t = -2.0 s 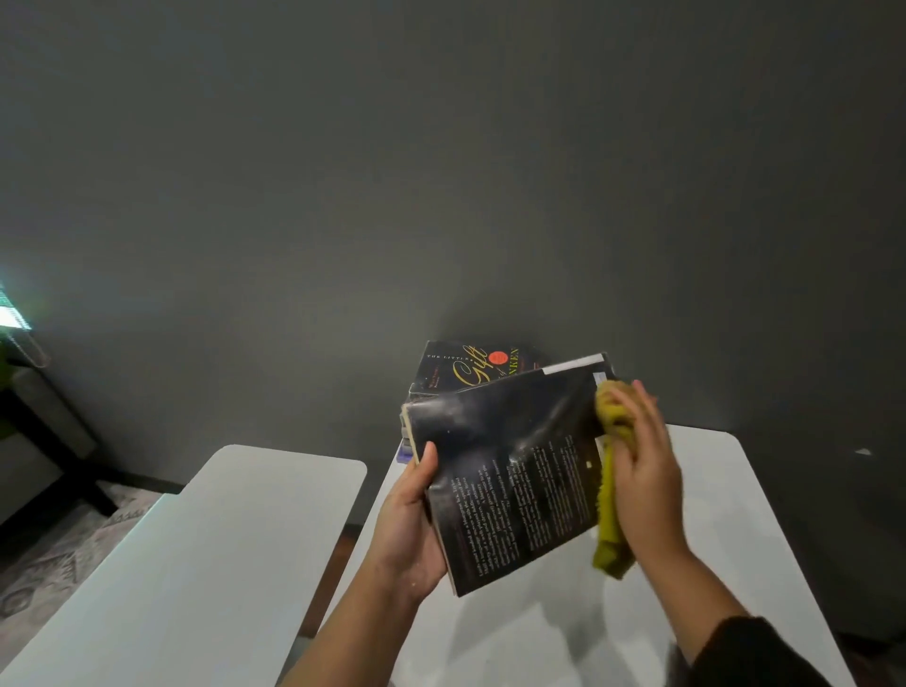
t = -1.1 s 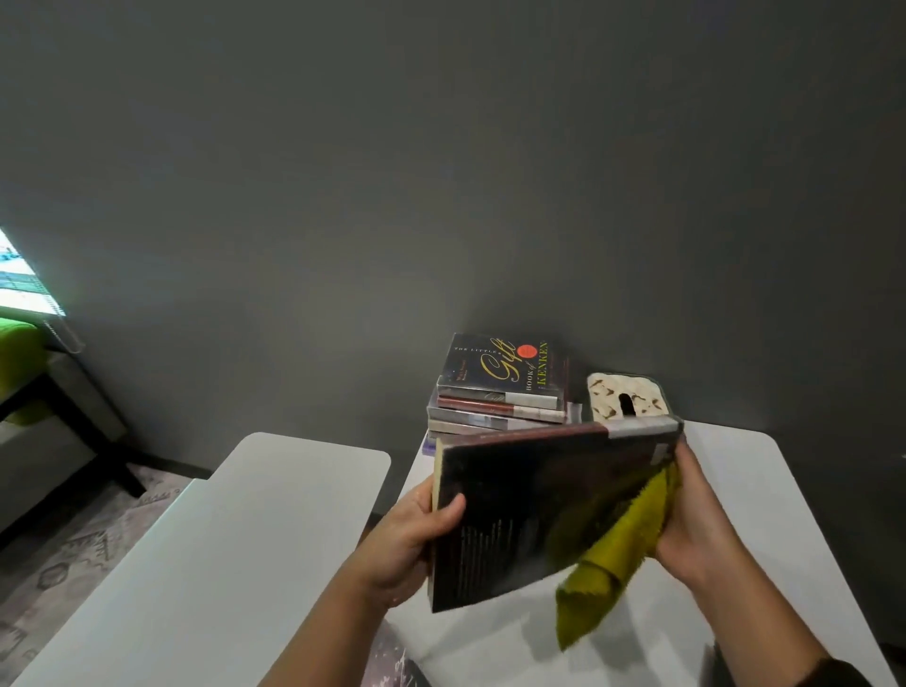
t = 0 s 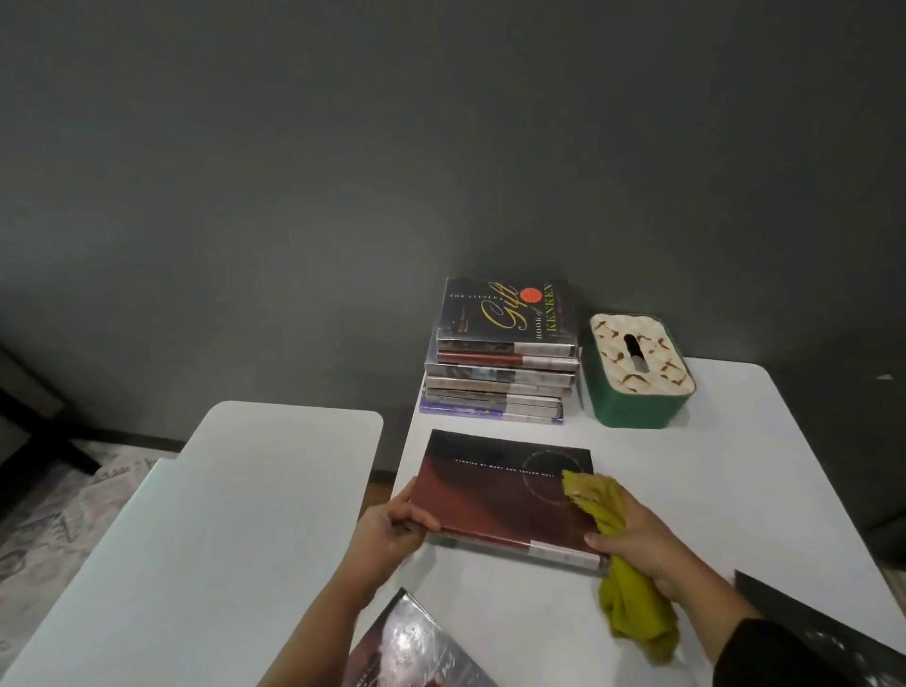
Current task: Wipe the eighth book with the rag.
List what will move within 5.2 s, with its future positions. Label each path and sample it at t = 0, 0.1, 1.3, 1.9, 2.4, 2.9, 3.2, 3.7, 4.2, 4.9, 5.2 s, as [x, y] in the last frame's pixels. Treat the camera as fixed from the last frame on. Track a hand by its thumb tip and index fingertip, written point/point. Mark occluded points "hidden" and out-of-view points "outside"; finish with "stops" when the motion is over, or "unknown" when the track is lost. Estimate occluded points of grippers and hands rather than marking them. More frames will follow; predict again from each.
dark red and black hardcover book: [504, 494] [504, 492] [495, 542] stops
yellow-green rag: [623, 564] [621, 559] [601, 450] [592, 437] [595, 436] [582, 412] [580, 403] [568, 396] [563, 394] [594, 404] [626, 486]
stack of books topped by a KenKen book: [503, 347] [503, 347] [503, 347] [514, 332] [509, 332] [503, 328] [494, 327] [501, 325] [493, 324] [522, 319] [540, 377]
left hand: [425, 532]/[443, 534] [429, 526]/[442, 521] [422, 331]/[446, 365] [429, 330]/[434, 365] [433, 347]/[455, 375] [422, 354]/[438, 372] [400, 340]/[433, 362] [418, 337]/[441, 359] [410, 344]/[436, 364] [425, 334]/[448, 354] [443, 384]/[473, 396]
right hand: [582, 546]/[592, 486] [580, 539]/[596, 481] [565, 402]/[563, 411] [572, 389]/[560, 410] [563, 378]/[559, 403] [555, 349]/[534, 386] [554, 342]/[540, 375] [558, 332]/[529, 364] [553, 344]/[528, 366] [594, 344]/[559, 365] [620, 396]/[571, 421]

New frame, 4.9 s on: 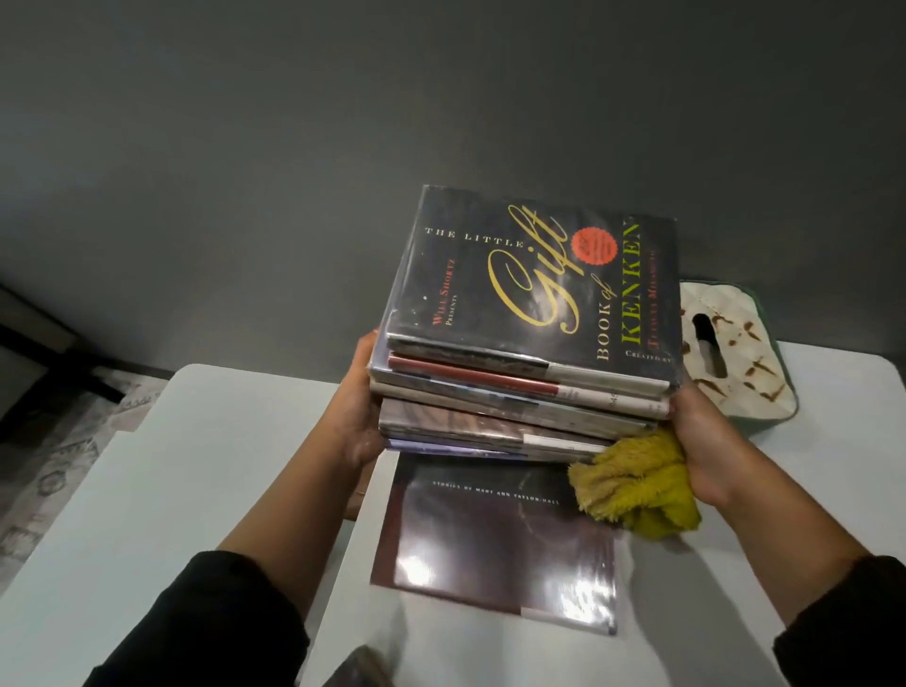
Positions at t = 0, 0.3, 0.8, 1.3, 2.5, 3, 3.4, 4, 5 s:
yellow-green rag: [637, 484] outside outside outside outside stops
stack of books topped by a KenKen book: [528, 326] [538, 427] [525, 484] [526, 476] [528, 489] [527, 504] [523, 505] [515, 509] [508, 531]
left hand: [396, 316]/[435, 338] [405, 408]/[454, 419] [401, 448]/[446, 468] [387, 455]/[411, 468] [401, 580]/[390, 539] [413, 567]/[398, 517] [416, 580]/[385, 528] [412, 579]/[374, 554] [420, 555]/[387, 491]
right hand: [647, 343]/[589, 369] [681, 444]/[596, 465] [656, 508]/[575, 522] [648, 517]/[600, 551] [591, 615]/[605, 586] [592, 618]/[635, 577] [593, 619]/[630, 599] [592, 616]/[628, 596] [601, 611]/[643, 556]

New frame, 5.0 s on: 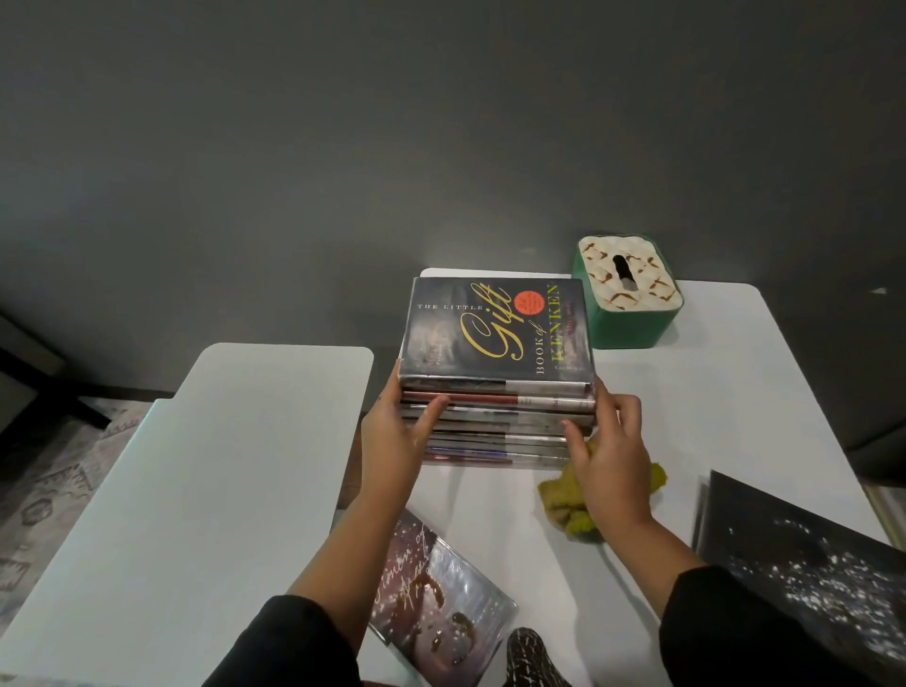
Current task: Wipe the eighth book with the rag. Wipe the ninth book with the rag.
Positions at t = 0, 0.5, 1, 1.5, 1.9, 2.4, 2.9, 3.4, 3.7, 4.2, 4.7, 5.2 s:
dark red and black hardcover book: [495, 463] [495, 463] [495, 463] [495, 463] [490, 460] [488, 453] [487, 399] [489, 372] stops
yellow-green rag: [592, 500] [592, 500] [592, 500] [592, 500] [592, 500] [592, 500] [586, 430] [581, 393] [580, 393] [580, 390] [657, 403] outside
stack of books topped by a KenKen book: [498, 368] [500, 368] [499, 366] [500, 367] [497, 367] [492, 361] [490, 313] [493, 287] stops
left hand: [441, 393]/[413, 363] [446, 466]/[420, 413] [431, 455]/[415, 430] [424, 457]/[408, 442] [424, 458]/[406, 440] [425, 450]/[409, 420] [427, 395]/[418, 373] [429, 368]/[419, 354] [431, 364]/[421, 354] [427, 385]/[411, 369] [522, 421]/[501, 380] [740, 512]/[699, 464]
right hand: [564, 423]/[586, 381] [564, 466]/[583, 434] [553, 456]/[573, 454] [552, 465]/[574, 448] [553, 466]/[573, 453] [557, 451]/[568, 434] [551, 394]/[560, 385] [551, 364]/[562, 355] [551, 364]/[562, 356] [544, 395]/[572, 358] [642, 400]/[656, 372] outside

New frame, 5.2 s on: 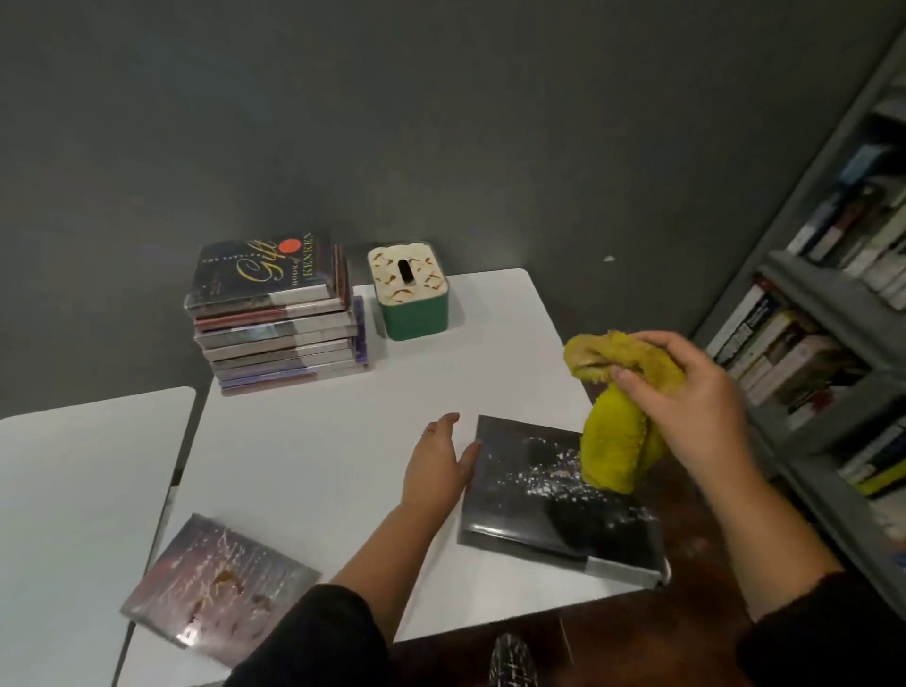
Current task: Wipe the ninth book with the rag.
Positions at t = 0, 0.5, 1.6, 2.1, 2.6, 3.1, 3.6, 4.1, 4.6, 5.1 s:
yellow-green rag: [623, 404] [658, 502] [639, 489] [520, 460] [481, 403] [432, 434] [443, 423] [441, 434] [442, 396] [461, 393]
large glossy black book: [561, 496] [551, 492] [544, 479] [431, 428] [364, 423] [379, 428] [378, 423] [392, 424] [387, 412] [408, 414]
left hand: [477, 437]/[455, 410] [487, 480]/[453, 478] [471, 468]/[481, 486] [378, 414]/[418, 405] [278, 394]/[321, 394] [297, 388]/[347, 391] [306, 380]/[352, 381] [329, 374]/[373, 383] [328, 364]/[375, 366] [350, 361]/[390, 368]
right hand: [609, 371]/[625, 342] [657, 485]/[662, 457] [630, 478]/[640, 444] [510, 450]/[527, 413] [467, 374]/[479, 351] [409, 409]/[400, 385] [411, 390]/[417, 381] [408, 401]/[415, 393] [415, 356]/[411, 336] [440, 379]/[437, 362]

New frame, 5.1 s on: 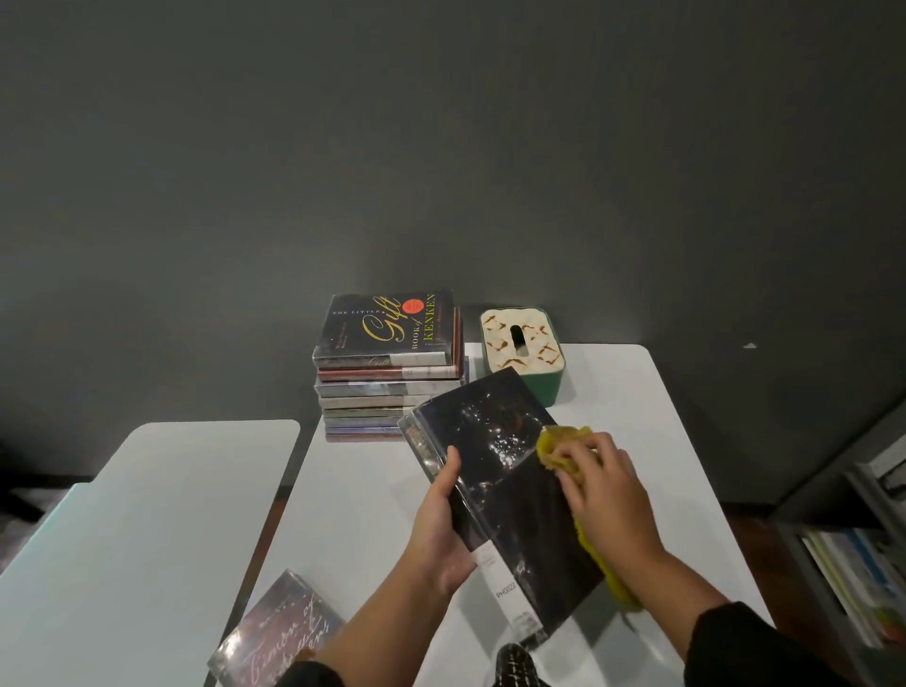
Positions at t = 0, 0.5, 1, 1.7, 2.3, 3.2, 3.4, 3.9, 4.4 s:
yellow-green rag: [578, 496] [587, 484] [595, 472] [589, 502] [593, 514] [603, 469] [597, 467] [603, 473] [601, 486]
large glossy black book: [507, 500] [509, 489] [509, 474] [529, 480] [541, 495] [567, 521] [570, 524] [575, 527] [569, 519]
left hand: [466, 447]/[511, 465] [468, 434]/[502, 445] [461, 423]/[496, 434] [478, 425]/[527, 444] [490, 436]/[536, 457] [526, 457]/[559, 472] [527, 458]/[558, 476] [534, 461]/[567, 477] [519, 453]/[551, 463]
right hand: [557, 477]/[556, 457] [571, 468]/[573, 447] [580, 454]/[583, 438] [510, 464]/[527, 465] [498, 475]/[510, 467] [531, 400]/[539, 400] [519, 399]/[529, 402] [523, 401]/[533, 403] [511, 436]/[524, 437]

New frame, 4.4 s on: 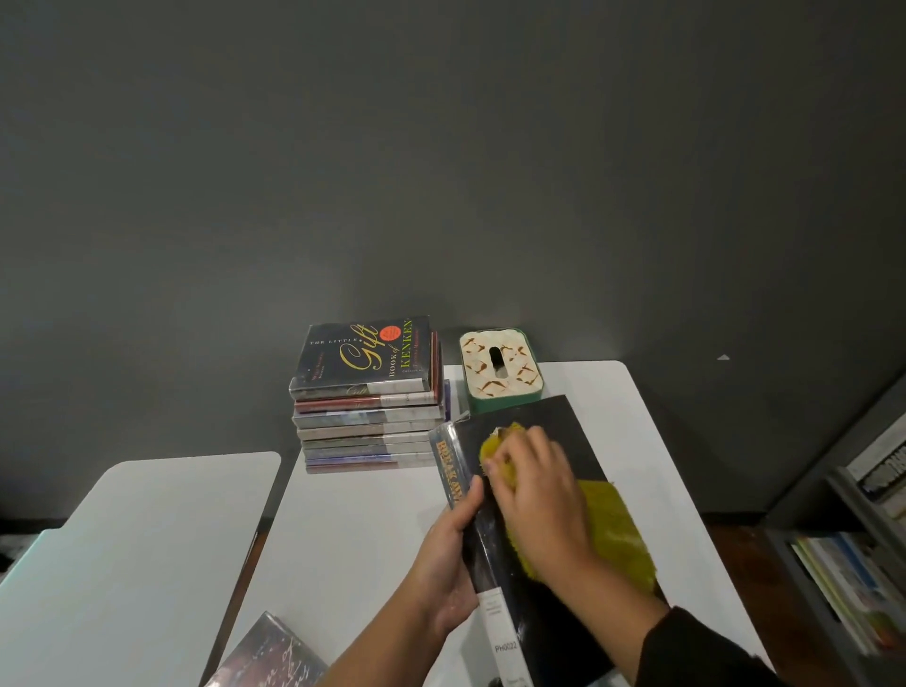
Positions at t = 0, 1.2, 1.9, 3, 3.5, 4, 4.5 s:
yellow-green rag: [578, 510] [514, 482] [520, 548] [515, 518] [509, 463] [502, 460] [509, 469]
large glossy black book: [546, 545] [500, 515] [500, 495] [508, 491] [536, 515] [534, 536] [534, 535]
left hand: [494, 480]/[528, 488] [425, 446]/[474, 458] [416, 436]/[463, 448] [436, 429]/[464, 434] [504, 492]/[496, 445] [500, 508]/[495, 459] [501, 507]/[494, 463]
right hand: [487, 463]/[500, 463] [487, 456]/[501, 414] [454, 528]/[433, 498] [460, 486]/[449, 448] [450, 417]/[457, 400] [444, 416]/[457, 402] [436, 432]/[445, 412]

